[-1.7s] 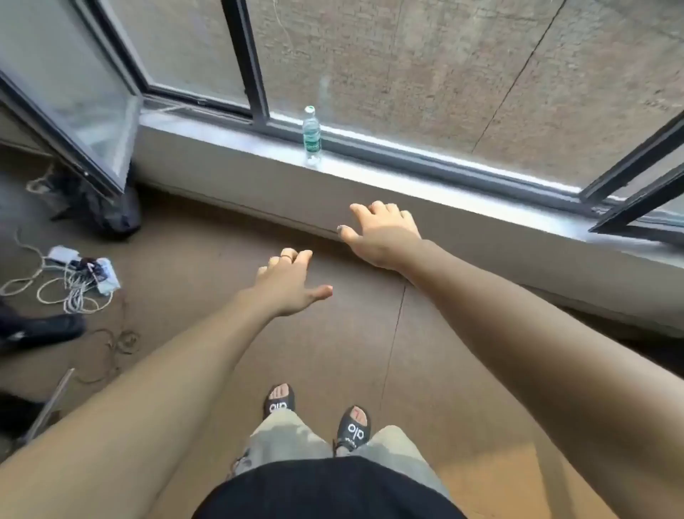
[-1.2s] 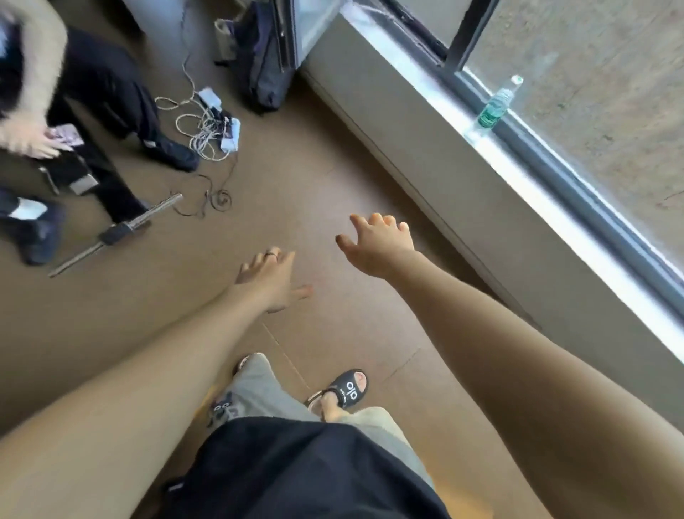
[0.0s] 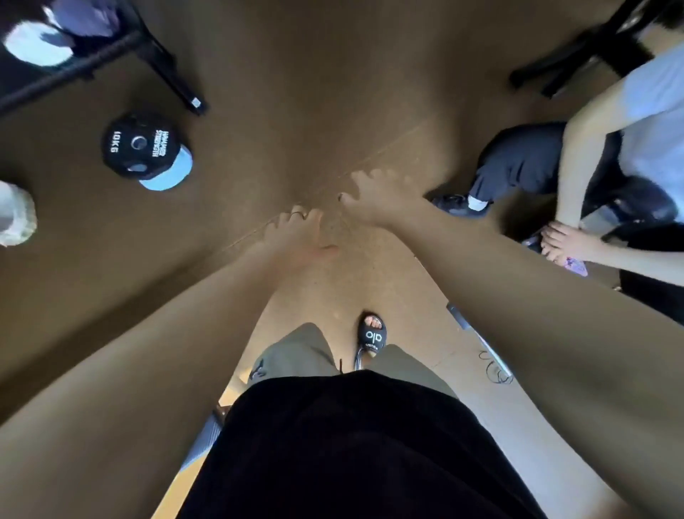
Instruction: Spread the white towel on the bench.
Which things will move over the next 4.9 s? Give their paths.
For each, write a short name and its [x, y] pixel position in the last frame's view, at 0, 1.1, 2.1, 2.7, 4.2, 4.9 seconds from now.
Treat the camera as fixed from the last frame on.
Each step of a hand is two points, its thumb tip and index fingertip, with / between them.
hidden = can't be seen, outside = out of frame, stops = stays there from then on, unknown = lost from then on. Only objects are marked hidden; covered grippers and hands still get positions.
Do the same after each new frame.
white towel: [36, 44] [36, 44] [36, 44] [36, 44] [15, 68] [3, 58]
left hand: [340, 248]/[317, 215] [141, 8]/[119, 7] outside outside outside outside
right hand: [342, 194]/[358, 182] outside outside outside outside outside

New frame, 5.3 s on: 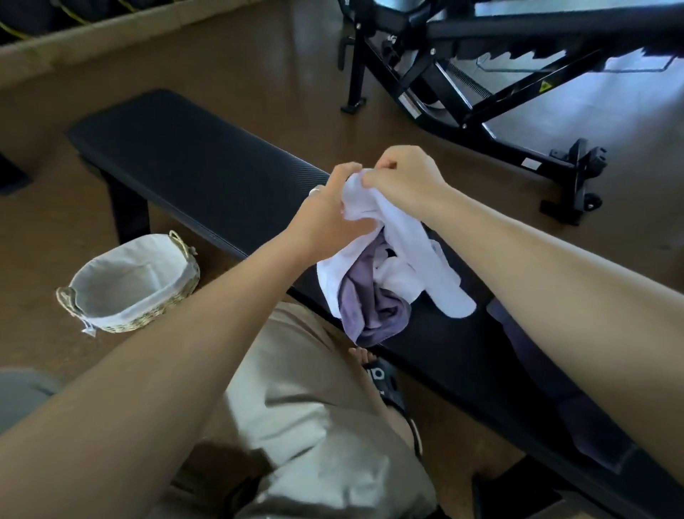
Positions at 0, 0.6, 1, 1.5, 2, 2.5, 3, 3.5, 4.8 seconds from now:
white towel: [390, 235] [361, 237] [347, 226] [353, 269] [336, 165] [297, 169] [311, 180] [264, 174] [302, 187]
purple towel: [372, 302] [377, 284] [382, 261] [392, 219] [424, 264] [410, 289] [417, 303] stops
left hand: [376, 219]/[360, 172] [353, 175]/[351, 203] [314, 183]/[321, 182] [348, 217]/[341, 209] [289, 137]/[302, 134] [243, 117]/[255, 126] [263, 131]/[276, 134] [206, 126]/[210, 116] [196, 191]/[194, 178]
right hand: [372, 179]/[379, 185] [365, 215]/[367, 205] [389, 194]/[398, 208] [391, 174]/[393, 179] [441, 263]/[429, 246] [399, 274]/[397, 262] [297, 209]/[306, 148] [302, 136]/[312, 154] [292, 242]/[296, 234]

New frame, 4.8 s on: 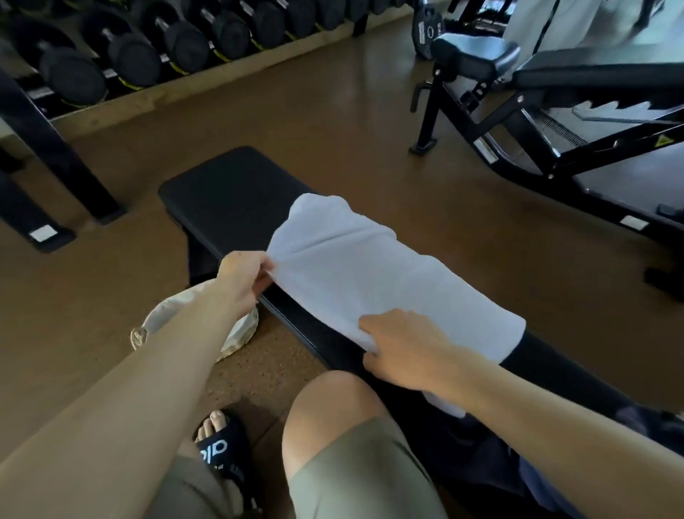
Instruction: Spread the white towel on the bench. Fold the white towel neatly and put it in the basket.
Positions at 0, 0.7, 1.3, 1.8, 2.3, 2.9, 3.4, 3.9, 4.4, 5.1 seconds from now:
white towel: [385, 284] [369, 305] [357, 287] [334, 285] [327, 285] [320, 278] [326, 286] [335, 269] [337, 285] [335, 294]
left hand: [271, 271]/[271, 258] [277, 207]/[269, 186] [216, 193]/[213, 198] [187, 224]/[183, 222] [233, 210]/[229, 193] [223, 209]/[210, 193] [206, 220]/[179, 207] [400, 374]/[398, 339] [398, 438]/[397, 420] [413, 436]/[403, 436]
right hand: [370, 350]/[376, 345] [362, 195]/[375, 186] [330, 170]/[324, 163] [319, 176]/[310, 174] [275, 179]/[276, 173] [260, 181]/[268, 164] [289, 184]/[297, 169] [417, 250]/[421, 238] [458, 270]/[461, 275] [448, 295]/[447, 278]

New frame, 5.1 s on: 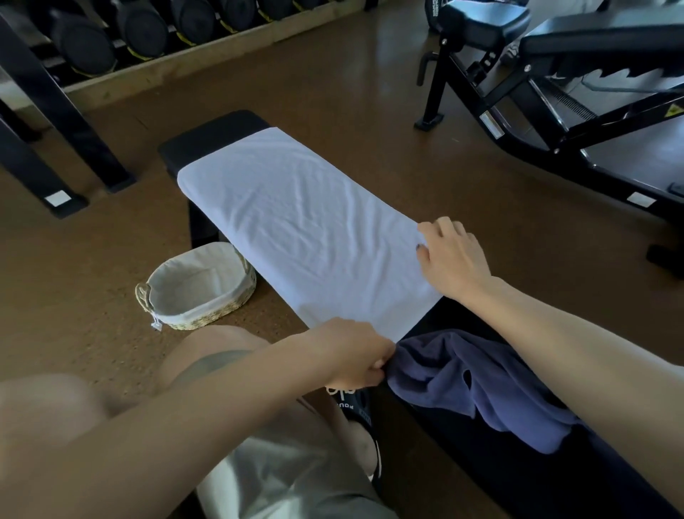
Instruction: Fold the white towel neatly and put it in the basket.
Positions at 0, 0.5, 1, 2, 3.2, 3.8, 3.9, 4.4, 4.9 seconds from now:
white towel: [312, 235] [315, 243] [310, 239] [314, 227] [308, 215] [304, 217] [300, 217] [303, 234] [301, 227]
left hand: [377, 364]/[368, 364] [298, 226]/[292, 224] [220, 173]/[205, 156] [211, 160]/[200, 150] [374, 325]/[359, 306] [362, 290]/[362, 281] [347, 278]/[349, 247] [292, 217]/[283, 184] [279, 210]/[267, 182]
right hand: [425, 247]/[426, 232] [353, 206]/[360, 185] [270, 156]/[276, 140] [255, 126]/[261, 112] [419, 231]/[427, 221] [412, 215]/[417, 195] [384, 217]/[386, 194] [307, 187]/[311, 165] [290, 168]/[298, 156]

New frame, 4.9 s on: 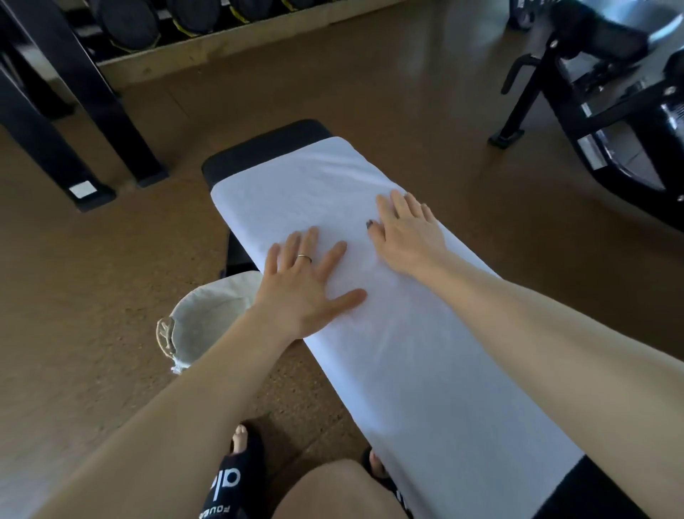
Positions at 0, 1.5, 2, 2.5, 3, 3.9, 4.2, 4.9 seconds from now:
white towel: [390, 316] [370, 271] [382, 284] [413, 303] [424, 319] [421, 319] [422, 324] [414, 334]
left hand: [362, 289]/[344, 238] [368, 200]/[359, 164] [375, 173]/[362, 161] [454, 255]/[446, 228] [497, 300]/[489, 265] [550, 447]/[556, 365] outside/[564, 447] outside/[510, 443]
right hand: [374, 217]/[383, 197] [346, 141]/[343, 145] [380, 191]/[380, 202] [507, 272]/[521, 303] [587, 337]/[613, 371] [578, 332]/[568, 297] [570, 348]/[562, 311] [521, 368]/[518, 323]

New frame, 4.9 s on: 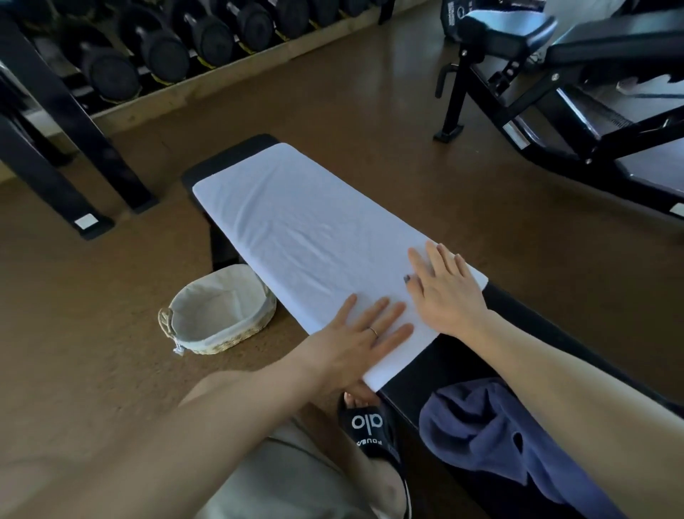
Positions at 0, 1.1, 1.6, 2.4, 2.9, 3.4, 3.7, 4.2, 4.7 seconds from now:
left hand: [377, 392]/[405, 321] [194, 191]/[197, 197] [184, 190]/[179, 186] [248, 195]/[221, 176] [248, 194]/[221, 175] [238, 186]/[213, 173] [238, 187]/[212, 174] [344, 232]/[333, 199] [382, 328]/[374, 259]
right hand: [411, 272]/[412, 247] [268, 201]/[281, 180] [266, 202]/[278, 180] [282, 153]/[285, 160] [293, 144]/[294, 143] [281, 139]/[282, 145] [291, 136]/[301, 141] [439, 237]/[451, 250] [473, 258]/[483, 276]

